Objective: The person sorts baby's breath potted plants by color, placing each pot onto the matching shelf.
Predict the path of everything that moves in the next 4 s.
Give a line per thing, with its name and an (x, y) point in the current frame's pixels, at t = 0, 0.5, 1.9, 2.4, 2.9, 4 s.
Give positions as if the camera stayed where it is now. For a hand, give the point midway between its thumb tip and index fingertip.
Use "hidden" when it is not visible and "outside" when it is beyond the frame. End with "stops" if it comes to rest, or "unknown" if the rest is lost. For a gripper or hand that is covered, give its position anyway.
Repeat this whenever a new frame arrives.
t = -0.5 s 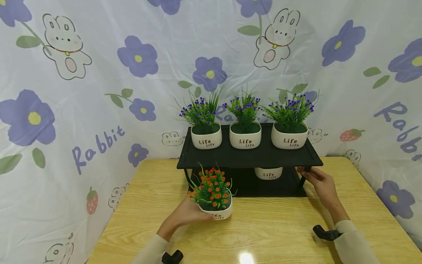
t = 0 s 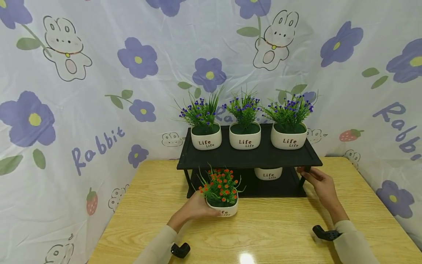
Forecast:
white pot with orange flowers: (222, 200) (223, 196) (220, 175) stops
left hand: (217, 198) (216, 193) (211, 168) (212, 167) (212, 169) (209, 165)

